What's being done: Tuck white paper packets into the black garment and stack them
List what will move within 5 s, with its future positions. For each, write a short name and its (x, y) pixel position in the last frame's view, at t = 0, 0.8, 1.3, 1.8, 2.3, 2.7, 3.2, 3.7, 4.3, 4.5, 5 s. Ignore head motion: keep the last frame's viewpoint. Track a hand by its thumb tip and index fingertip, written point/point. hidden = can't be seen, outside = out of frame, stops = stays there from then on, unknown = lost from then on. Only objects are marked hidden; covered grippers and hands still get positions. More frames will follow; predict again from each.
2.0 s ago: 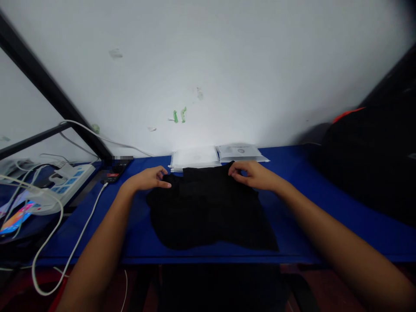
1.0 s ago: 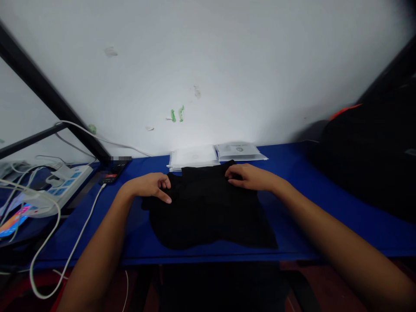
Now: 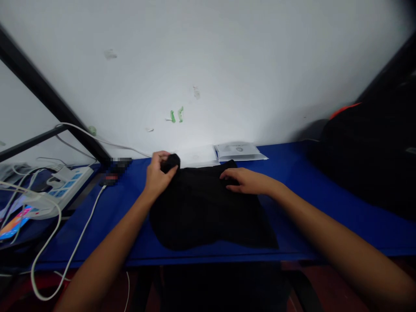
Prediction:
left hand: (175, 166)/(168, 154) (183, 188)/(170, 188) (170, 162)/(162, 155) (199, 194)/(203, 190) (205, 204)/(210, 199) (189, 169)/(189, 167) (183, 168)/(185, 167) (179, 169)/(181, 167) (182, 168)/(181, 171) (184, 168)/(180, 172) (187, 167)/(182, 170)
right hand: (228, 188)/(220, 181) (226, 187)/(220, 182) (223, 184)/(220, 178) (222, 185)/(219, 180) (222, 197)/(206, 192) (229, 199)/(218, 201) (231, 200)/(202, 185) (231, 197)/(202, 187) stops

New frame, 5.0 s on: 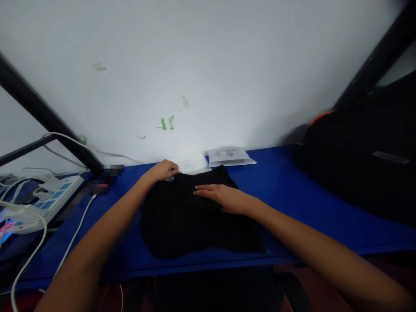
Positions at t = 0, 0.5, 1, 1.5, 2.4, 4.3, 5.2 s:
white paper packet: (186, 163) (180, 157) (199, 176) (189, 179) (190, 179) (198, 185) (199, 181)
left hand: (180, 173)/(175, 176) (171, 160)/(174, 160) (190, 196)/(198, 193) (183, 202)/(199, 184) (188, 202)/(200, 183) (195, 205)/(214, 188) (190, 192)/(195, 194)
right hand: (222, 202)/(193, 194) (221, 203)/(194, 193) (210, 203)/(192, 194) (215, 199)/(204, 191) (209, 189)/(206, 189) unknown

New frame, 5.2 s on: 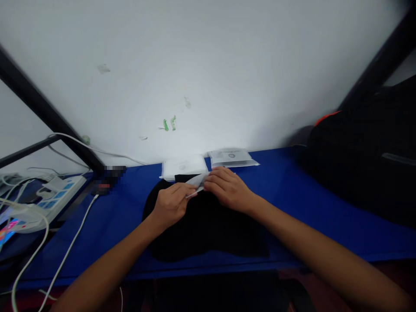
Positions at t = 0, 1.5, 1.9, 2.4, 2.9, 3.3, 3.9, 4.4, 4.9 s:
white paper packet: (202, 182) (230, 153) stops
left hand: (192, 193)/(196, 196) (206, 214)/(204, 199) (202, 269)/(211, 217) (161, 239)/(169, 235) (177, 187)/(180, 180) (185, 182)/(186, 177) (178, 187)/(191, 179) (184, 188)/(189, 181) (186, 206)/(191, 203)
right hand: (209, 188)/(203, 189) (238, 162)/(228, 155) (222, 181)/(217, 165) (245, 238)/(227, 230) (225, 184)/(220, 176) (222, 176)/(217, 169) (226, 177)/(213, 169) (224, 176)/(221, 176) (229, 190)/(235, 189)

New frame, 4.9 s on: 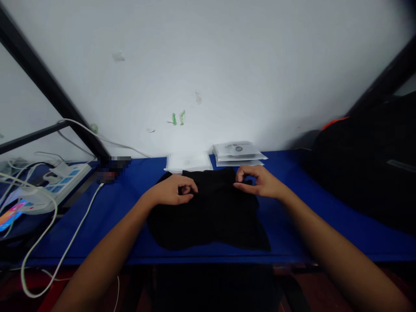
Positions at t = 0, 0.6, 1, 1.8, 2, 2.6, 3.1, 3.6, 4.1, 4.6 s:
left hand: (192, 198)/(196, 196) (176, 182)/(169, 175) (178, 186)/(173, 185) (176, 200)/(174, 195) (174, 192)/(172, 189) (172, 182)/(161, 178) (166, 166)/(157, 154) (185, 180)/(188, 177) (186, 183)/(176, 178) (185, 175)/(178, 171)
right hand: (235, 186)/(241, 185) (230, 198)/(229, 196) (230, 197)/(229, 195) (229, 196)/(229, 195) (229, 196)/(229, 195) (228, 196)/(225, 195) stops

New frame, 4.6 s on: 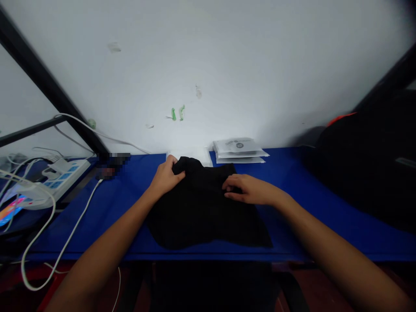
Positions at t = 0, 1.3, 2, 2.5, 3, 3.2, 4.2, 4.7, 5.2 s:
black garment: (207, 206) (207, 210) (209, 211) (205, 210) (205, 208) (205, 208) (208, 213) (207, 213) (211, 220)
white paper packet: (194, 155) (194, 155) (194, 155) (188, 156) (186, 157) (184, 157) (205, 165) (192, 172) (207, 181)
left hand: (184, 171)/(177, 168) (211, 196)/(212, 182) (209, 189)/(211, 183) (180, 167)/(181, 169) (176, 168)/(178, 169) (177, 168)/(178, 169) (190, 195)/(213, 174) (192, 199)/(213, 176) (208, 210)/(225, 184)
right hand: (226, 196)/(223, 193) (223, 204)/(215, 198) (232, 194)/(211, 183) (235, 197)/(225, 189) (234, 196)/(212, 178) (234, 195)/(212, 180) (219, 196)/(208, 194) (214, 187)/(205, 181) (217, 194)/(204, 186)

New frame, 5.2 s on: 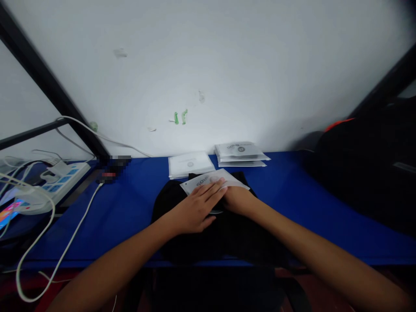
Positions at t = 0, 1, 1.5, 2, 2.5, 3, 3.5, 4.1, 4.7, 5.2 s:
white paper packet: (213, 185) (224, 183) (215, 180) (212, 177) (212, 180) (238, 156) (235, 147) (243, 145) stops
left hand: (212, 214)/(230, 188) (209, 194)/(212, 199) (202, 189)/(204, 195) (190, 179)/(189, 183) (192, 184)/(194, 187) (196, 187)/(195, 179) (208, 208)/(207, 201) (204, 232)/(205, 213) (169, 254)/(176, 246) (172, 224)/(166, 224)
right hand: (220, 198)/(206, 190) (218, 198)/(212, 196) (227, 184)/(222, 185) (245, 166)/(241, 169) (231, 184)/(224, 170) (254, 161)/(243, 145) (250, 157)/(240, 145) (244, 185)/(233, 167) (268, 255)/(259, 250) (261, 208)/(255, 214)

